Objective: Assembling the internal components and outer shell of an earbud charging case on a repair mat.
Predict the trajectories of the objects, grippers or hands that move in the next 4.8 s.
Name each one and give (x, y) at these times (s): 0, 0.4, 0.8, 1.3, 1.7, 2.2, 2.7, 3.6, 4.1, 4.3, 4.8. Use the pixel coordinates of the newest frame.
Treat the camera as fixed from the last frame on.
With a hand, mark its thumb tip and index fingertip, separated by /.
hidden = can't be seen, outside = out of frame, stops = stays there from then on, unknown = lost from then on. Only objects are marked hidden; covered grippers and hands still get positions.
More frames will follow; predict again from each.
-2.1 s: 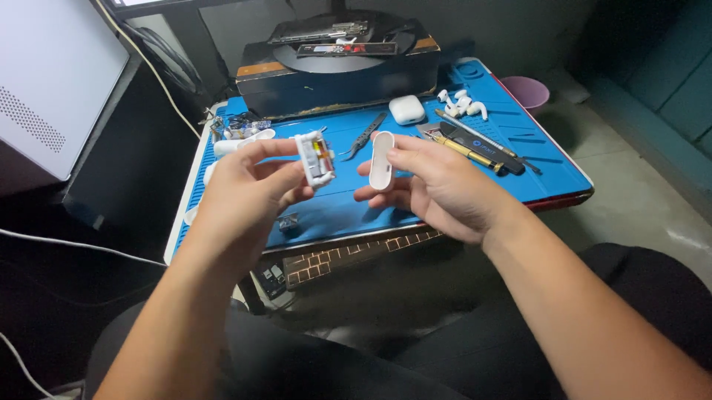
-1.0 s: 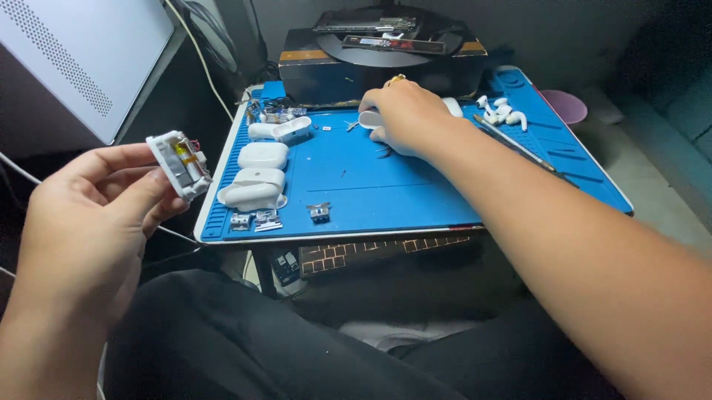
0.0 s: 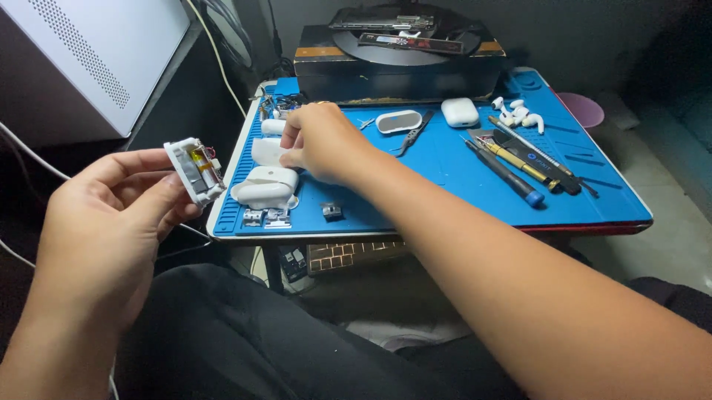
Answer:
charging case inner assembly with battery and circuit board: (195, 171) (226, 169) (287, 164) (384, 160) (401, 165) (407, 169) (412, 169) (417, 163) (417, 175) (420, 174) (430, 155)
white charging case shell with round button hole: (270, 152) (356, 137) (421, 150) (415, 180) (411, 187) (411, 187) (417, 184) (423, 168) (426, 162) (429, 162) (431, 171)
left hand: (186, 170)/(178, 154) (218, 170)/(213, 157) (281, 162)/(276, 149) (379, 138)/(386, 143) (391, 151)/(403, 131) (400, 155)/(411, 135) (403, 158)/(412, 136) (414, 167)/(402, 142) (413, 178)/(406, 151) (419, 179)/(410, 149) (418, 163)/(420, 150)
right hand: (282, 164)/(284, 156) (370, 151)/(374, 141) (429, 161)/(429, 151) (418, 196)/(430, 147) (415, 198)/(423, 142) (417, 191)/(426, 141) (420, 186)/(416, 156) (438, 161)/(428, 149) (424, 187)/(425, 145) (426, 183)/(426, 145) (427, 177)/(410, 163)

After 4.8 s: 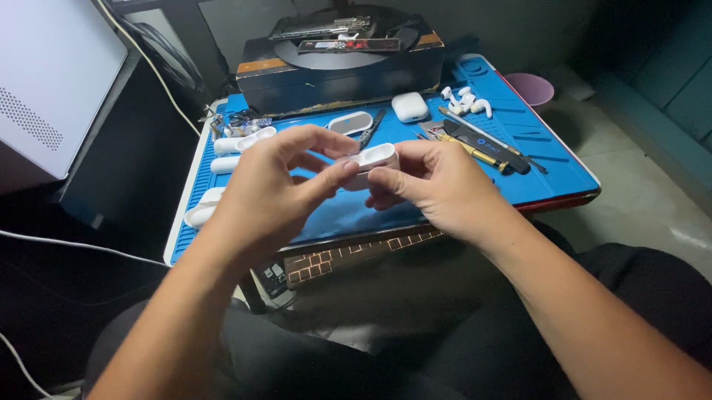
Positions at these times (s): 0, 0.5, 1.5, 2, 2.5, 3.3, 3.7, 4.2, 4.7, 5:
charging case inner assembly with battery and circuit board: (370, 157) (366, 148) (333, 122) (305, 132) (260, 129) (286, 126) (321, 116) (352, 126) (353, 138) (384, 134)
white charging case shell with round button hole: (369, 173) (365, 171) (363, 167) (379, 153) (407, 129) (383, 127) (374, 133) (370, 138) (369, 146) (384, 139)
left hand: (356, 167)/(359, 153) (347, 152)/(352, 135) (307, 120)/(313, 117) (288, 134)/(317, 130) (253, 150)/(287, 124) (278, 140)/(306, 128) (305, 127)/(331, 127) (333, 132)/(354, 125) (347, 153)/(357, 145) (380, 159)/(373, 156)
right hand: (371, 178)/(356, 166) (365, 174)/(362, 187) (366, 177)/(357, 174) (381, 176)/(373, 154) (446, 102)/(408, 124) (402, 123)/(378, 123) (381, 139)/(357, 125) (367, 151)/(352, 135) (364, 161)/(354, 144) (371, 139)/(346, 139)

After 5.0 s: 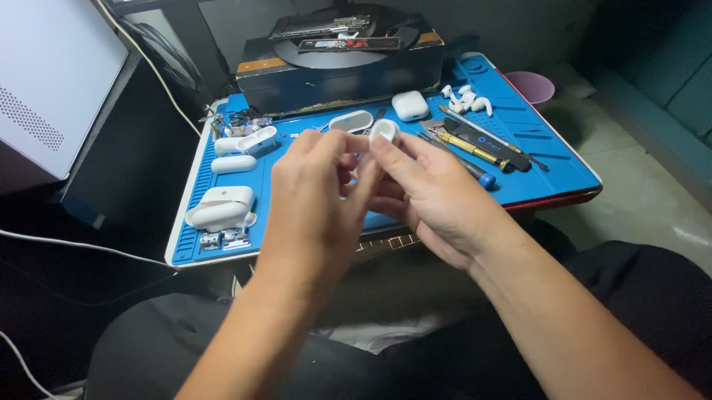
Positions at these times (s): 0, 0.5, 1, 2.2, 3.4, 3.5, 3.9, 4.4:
charging case inner assembly with battery and circuit board: (384, 133) (375, 174) (362, 162) hidden hidden hidden hidden hidden
white charging case shell with round button hole: (384, 139) (377, 176) (374, 162) (408, 150) (393, 146) (395, 152) (405, 165) (405, 163)
small T-shaped hinge insert: (361, 170) (361, 170) (361, 170) (361, 170) (301, 115) (311, 120) hidden hidden
left hand: (380, 158)/(373, 156) (388, 208)/(370, 145) (357, 170)/(355, 147) (314, 128)/(324, 134) (310, 121)/(319, 123) (318, 128)/(306, 108) (345, 164)/(340, 157) (384, 173)/(390, 172)
right hand: (371, 139)/(345, 139) (367, 157)/(343, 169) (357, 159)/(363, 168) (411, 133)/(396, 149) (385, 141)/(385, 152) (389, 140)/(387, 159) (405, 152)/(398, 142) (393, 158)/(376, 144)

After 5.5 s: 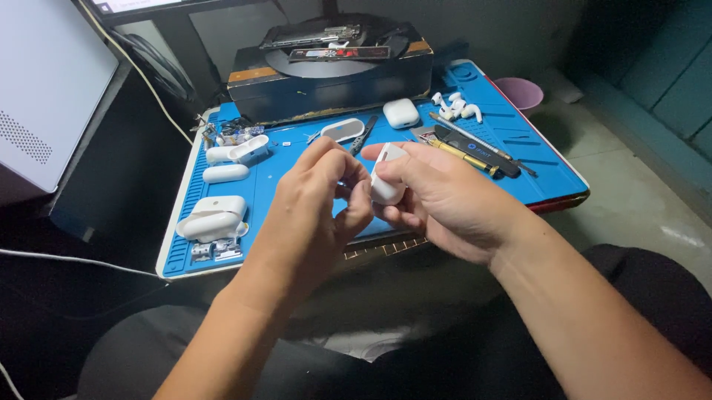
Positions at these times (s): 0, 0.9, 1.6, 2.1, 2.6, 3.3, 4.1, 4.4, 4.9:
white charging case shell with round button hole: (389, 176) (396, 177) (393, 170) (394, 175) (404, 167) (419, 151) (399, 160) (398, 160) (392, 161)
small T-shaped hinge insert: hidden hidden hidden hidden hidden (354, 174) (381, 156) (378, 160) (371, 159)
left hand: (366, 186)/(361, 193) (381, 199)/(381, 199) (371, 192)/(371, 190) (376, 192)/(372, 193) (387, 185)/(375, 185) (344, 176)/(336, 186) (376, 166)/(355, 145) (377, 168)/(356, 149) (368, 174)/(369, 150)
right hand: (379, 171)/(359, 155) (381, 176)/(362, 161) (376, 170)/(387, 174) (388, 186)/(387, 177) (394, 168)/(384, 148) (398, 173)/(401, 119) (377, 180)/(385, 134) (377, 183)/(388, 133) (368, 186)/(374, 147)

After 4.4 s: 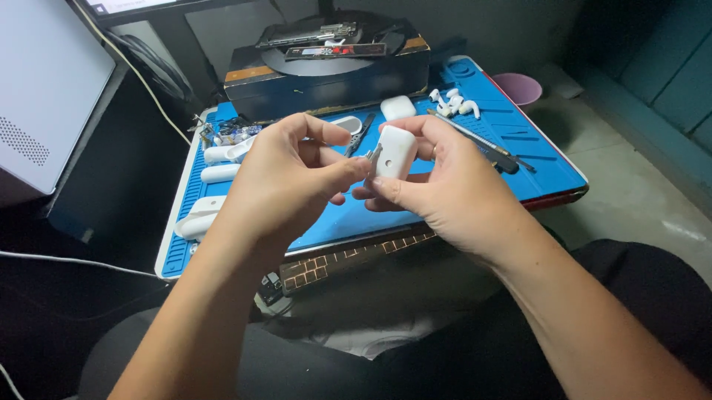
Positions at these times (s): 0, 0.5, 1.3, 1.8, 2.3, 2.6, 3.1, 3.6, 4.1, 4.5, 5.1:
charging case inner assembly with battery and circuit board: hidden hidden hidden hidden hidden (387, 179) (401, 173) (416, 167) (429, 162) (427, 165) (424, 165)
white charging case shell with round button hole: (393, 157) (386, 158) (387, 156) (391, 152) (390, 164) (403, 183) (390, 163) (423, 161) (445, 159) (444, 160) (420, 167)
small T-shaped hinge insert: (373, 157) (365, 157) (366, 151) (366, 166) (367, 163) (367, 162) (367, 159) (386, 147) hidden hidden hidden
left hand: (372, 165)/(350, 147) (362, 172)/(363, 147) (363, 157)/(366, 148) (363, 166)/(365, 163) (341, 181)/(350, 174) (345, 158)/(346, 161) (354, 161)/(366, 166) (339, 172)/(350, 163) (391, 144)/(390, 145) (393, 141)/(393, 134) (376, 120)/(374, 125)
right hand: (372, 181)/(383, 130) (363, 183)/(369, 145) (361, 180)/(371, 139) (377, 167)/(371, 138) (385, 176)/(377, 154) (368, 146)/(368, 166) (352, 173)/(356, 160) (393, 155)/(395, 145) (433, 128)/(418, 134) (429, 129)/(419, 142) (388, 116)/(386, 136)

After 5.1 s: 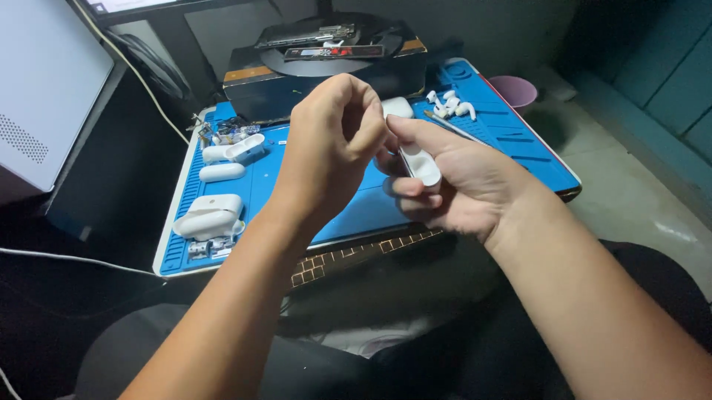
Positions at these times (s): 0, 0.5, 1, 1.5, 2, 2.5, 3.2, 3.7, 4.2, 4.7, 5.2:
charging case inner assembly with battery and circuit board: (421, 164) (422, 177) (409, 180) (387, 169) hidden hidden hidden hidden hidden hidden hidden
white charging case shell with round button hole: (417, 167) (421, 177) (409, 173) (401, 170) (392, 174) (386, 178) (380, 173) (382, 175) (383, 159) (382, 155) (384, 151)
small T-shaped hinge insert: hidden hidden (362, 146) (366, 156) (370, 166) (367, 172) (360, 155) (366, 171) (366, 160) (364, 158) (365, 153)
left hand: (373, 120)/(372, 125) (380, 131)/(382, 129) (359, 150)/(362, 141) (355, 148)/(366, 162) (365, 166)/(374, 187) (367, 178)/(378, 192) (359, 155)/(368, 181) (370, 168)/(365, 188) (362, 151)/(378, 183) (362, 154)/(374, 196) (373, 156)/(387, 193)
right hand: (386, 116)/(383, 136) (369, 129)/(374, 151) (365, 135)/(375, 156) (394, 139)/(368, 142) (397, 137)/(359, 144) (379, 137)/(348, 136) (373, 128)/(348, 130) (372, 126)/(343, 142) (356, 191)/(340, 133) (362, 175)/(350, 132) (361, 173)/(347, 132)

